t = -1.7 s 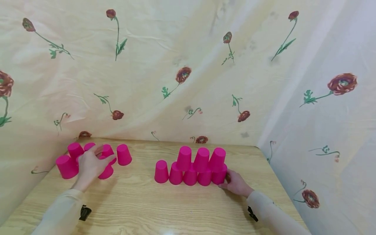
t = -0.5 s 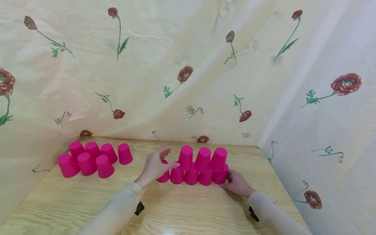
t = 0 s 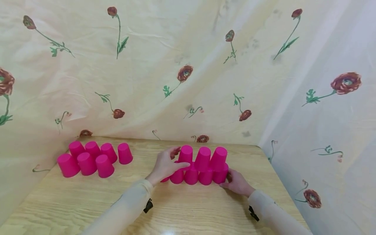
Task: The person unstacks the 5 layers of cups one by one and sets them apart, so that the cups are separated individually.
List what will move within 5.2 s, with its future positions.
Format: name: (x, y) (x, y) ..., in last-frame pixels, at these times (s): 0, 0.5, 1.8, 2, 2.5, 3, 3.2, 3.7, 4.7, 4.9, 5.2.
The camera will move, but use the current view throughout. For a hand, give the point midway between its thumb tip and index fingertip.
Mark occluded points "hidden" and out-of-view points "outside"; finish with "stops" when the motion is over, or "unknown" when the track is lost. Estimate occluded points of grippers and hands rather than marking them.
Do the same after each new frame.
pink plastic cup: (186, 156) (186, 157) (160, 152) (155, 152) (142, 155) (131, 162) (129, 163) (125, 164) stops
left hand: (191, 155) (193, 154) (166, 150) (162, 150) (147, 152) (136, 159) (133, 161) (129, 162) (144, 149) (158, 149) (180, 151)

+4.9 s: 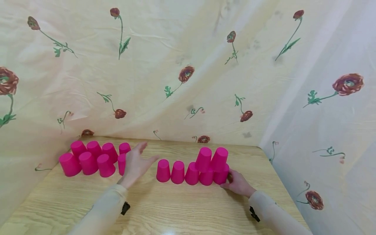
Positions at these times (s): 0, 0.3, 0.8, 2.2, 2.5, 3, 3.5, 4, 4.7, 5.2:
pink plastic cup: (203, 159) (203, 159) (203, 159) (194, 153) (181, 152) (160, 151) (143, 165) (120, 179) (82, 182) (67, 180)
left hand: (159, 149) (181, 151) (205, 152) (201, 149) (189, 149) (168, 148) (150, 161) (126, 175) (85, 178) (70, 177)

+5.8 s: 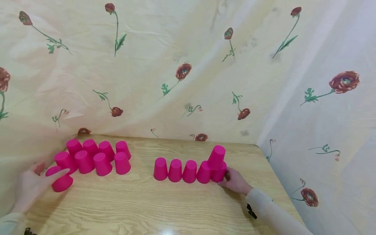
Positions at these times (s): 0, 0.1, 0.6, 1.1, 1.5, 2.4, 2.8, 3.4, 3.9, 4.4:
pink plastic cup: (216, 157) (216, 157) (216, 157) (216, 157) (216, 157) (218, 155) (216, 154) (199, 146) (166, 143) (142, 147)
left hand: (62, 163) (65, 158) (123, 147) (180, 147) (203, 147) (226, 153) (225, 150) (207, 142) (174, 139) (148, 142)

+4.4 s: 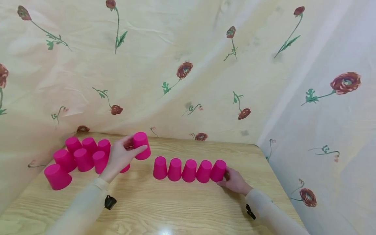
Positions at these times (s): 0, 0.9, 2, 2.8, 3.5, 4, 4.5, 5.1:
pink plastic cup: (142, 146) (106, 172) (80, 173) (77, 174) stops
pink plastic cup: (160, 168) (160, 168) (160, 168) (160, 168) (160, 168) (161, 168) (153, 170) (138, 173)
left hand: (148, 141) (113, 166) (86, 170) (88, 157) (157, 160) (168, 162) (161, 166) (145, 167)

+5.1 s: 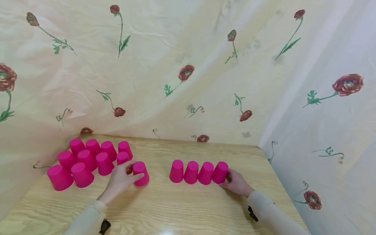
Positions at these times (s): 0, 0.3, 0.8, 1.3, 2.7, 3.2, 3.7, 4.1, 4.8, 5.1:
pink plastic cup: (140, 174) (124, 177) (103, 179) (101, 178) stops
pink plastic cup: (176, 171) (176, 171) (176, 171) (176, 171) (177, 171) (175, 171) (162, 170) (148, 170) (126, 176) (124, 176)
left hand: (147, 168) (130, 170) (108, 174) (105, 170) (185, 166) (183, 167) (169, 165) (155, 166) (132, 172) (128, 172)

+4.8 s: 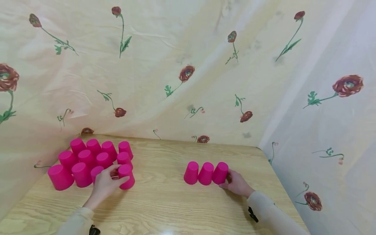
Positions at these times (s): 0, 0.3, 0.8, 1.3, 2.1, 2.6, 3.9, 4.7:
pink plastic cup: (191, 172) (191, 172) (191, 172) (191, 172) (192, 172) (188, 171) (150, 153) (147, 152)
left hand: (132, 172) (129, 172) (132, 162) (166, 162) (199, 165) (198, 166) (156, 149) (170, 145)

